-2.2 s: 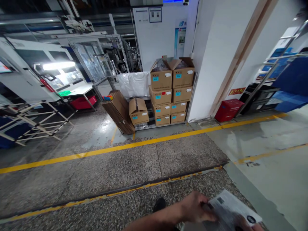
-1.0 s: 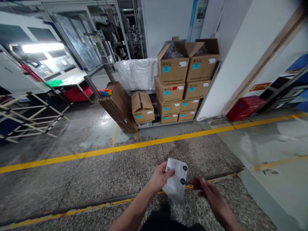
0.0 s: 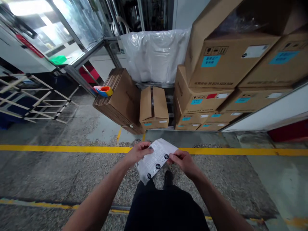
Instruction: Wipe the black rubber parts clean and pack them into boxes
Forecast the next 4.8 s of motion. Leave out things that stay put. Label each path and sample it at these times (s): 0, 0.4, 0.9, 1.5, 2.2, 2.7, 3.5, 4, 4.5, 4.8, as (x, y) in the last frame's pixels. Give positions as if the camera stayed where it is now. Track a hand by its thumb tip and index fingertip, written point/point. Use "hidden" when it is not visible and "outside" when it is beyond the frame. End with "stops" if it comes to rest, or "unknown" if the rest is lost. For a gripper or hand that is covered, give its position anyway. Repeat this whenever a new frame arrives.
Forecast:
white strip of labels on backing paper: (155, 159) (151, 135) (136, 127) (143, 130) (150, 127) (158, 118) (152, 119) (154, 122) (163, 122) (158, 111)
left hand: (155, 150)/(153, 150) (158, 131)/(161, 131) (142, 121)/(147, 121) (150, 125)/(153, 123) (156, 122)/(157, 121) (161, 124)/(162, 126) (158, 124)/(159, 122) (159, 126)/(159, 124) (146, 125)/(153, 125) (131, 111)/(139, 112)
right hand: (169, 154)/(169, 161) (167, 133)/(166, 129) (147, 126)/(147, 122) (153, 129)/(152, 127) (163, 127)/(162, 127) (165, 123)/(165, 124) (163, 126)/(161, 126) (166, 128)/(165, 128) (182, 115)/(184, 117) (174, 120)/(178, 121)

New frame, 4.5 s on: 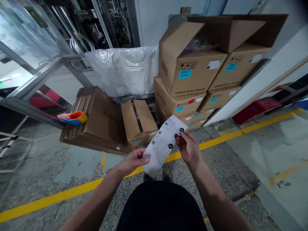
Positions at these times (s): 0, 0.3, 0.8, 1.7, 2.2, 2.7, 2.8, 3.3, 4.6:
white strip of labels on backing paper: (164, 145) (154, 134) (149, 137) (129, 134) (138, 131) (144, 134) (145, 135) (143, 141) (138, 146)
left hand: (148, 156)/(153, 151) (124, 144)/(132, 140) (140, 142)/(141, 141) (137, 143)/(138, 146) (143, 138)/(143, 141) (141, 137)/(143, 138) (140, 138)/(143, 139) (139, 136)/(141, 136) (129, 130)/(133, 131)
right hand: (181, 133)/(182, 134) (174, 140)/(177, 139) (160, 149)/(160, 150) (143, 147)/(141, 144) (149, 144)/(145, 139) (154, 138)/(154, 136) (157, 131)/(155, 128) (153, 141)/(149, 138) (154, 156)/(149, 149)

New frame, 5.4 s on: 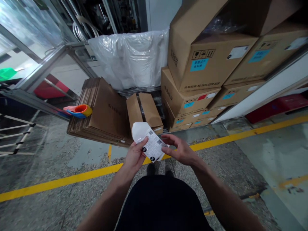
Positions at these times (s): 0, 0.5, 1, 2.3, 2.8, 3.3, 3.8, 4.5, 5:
white strip of labels on backing paper: (149, 141) (161, 144) (169, 155) (172, 172) (160, 154) (159, 148) (158, 140) stops
small white QR code label: hidden hidden hidden (192, 140) (162, 137) (160, 133) (157, 133) (158, 130) (158, 130)
left hand: (149, 139)/(149, 136) (163, 152)/(163, 144) (166, 149)/(164, 151) (170, 166)/(172, 160) (157, 145)/(158, 146) (159, 137)/(156, 134) (156, 135)/(156, 135) (156, 132)/(156, 132) (156, 131)/(156, 131)
right hand: (164, 150)/(160, 140) (165, 147)/(163, 145) (171, 148)/(172, 151) (199, 139)/(200, 139) (165, 135)/(166, 134) (162, 133)/(163, 131) (161, 133)/(161, 131) (161, 130)/(162, 129) (161, 129)/(162, 129)

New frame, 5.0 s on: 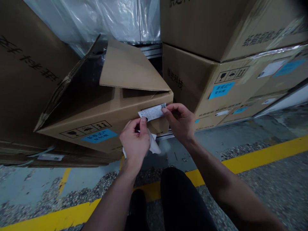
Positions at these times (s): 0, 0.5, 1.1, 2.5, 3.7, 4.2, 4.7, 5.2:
white strip of labels on backing paper: (153, 144) (154, 144) (154, 144) (152, 143) (134, 143) (142, 142) (144, 142) (139, 152)
left hand: (145, 118)/(146, 120) (145, 117)/(146, 120) (145, 117)/(145, 119) (145, 118)/(145, 120) (116, 125)/(118, 125) (142, 117)/(136, 127) (140, 117)/(135, 127) (135, 128)/(129, 134)
right hand: (165, 110)/(166, 110) (165, 109)/(166, 109) (165, 108)/(165, 109) (148, 111)/(173, 87) (139, 118)/(174, 99) (155, 114)/(166, 99) (163, 108)/(164, 98) (163, 102)/(170, 89)

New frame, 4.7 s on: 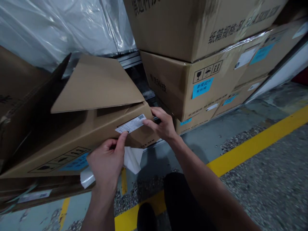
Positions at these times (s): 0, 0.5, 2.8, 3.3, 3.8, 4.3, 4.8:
white strip of labels on backing paper: (132, 159) (129, 171) hidden hidden hidden hidden hidden
left hand: (124, 133)/(121, 144) (120, 145)/(117, 153) unknown
right hand: (144, 120)/(145, 108) (142, 114)/(149, 98) unknown

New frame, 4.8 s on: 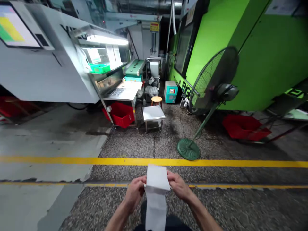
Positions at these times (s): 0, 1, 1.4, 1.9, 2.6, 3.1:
white strip of labels on backing paper: (157, 192) (158, 104) (158, 92) (158, 88) (162, 81) (160, 76)
left hand: (149, 181)/(150, 183) (156, 101)/(156, 104) (156, 88)/(156, 91) (154, 86)/(155, 89) (159, 80)/(159, 83) (157, 75)/(157, 77)
right hand: (166, 180)/(164, 187) (160, 101)/(159, 103) (157, 90)/(159, 93) (156, 87)/(158, 89) (161, 81)/(162, 82) (159, 75)/(160, 78)

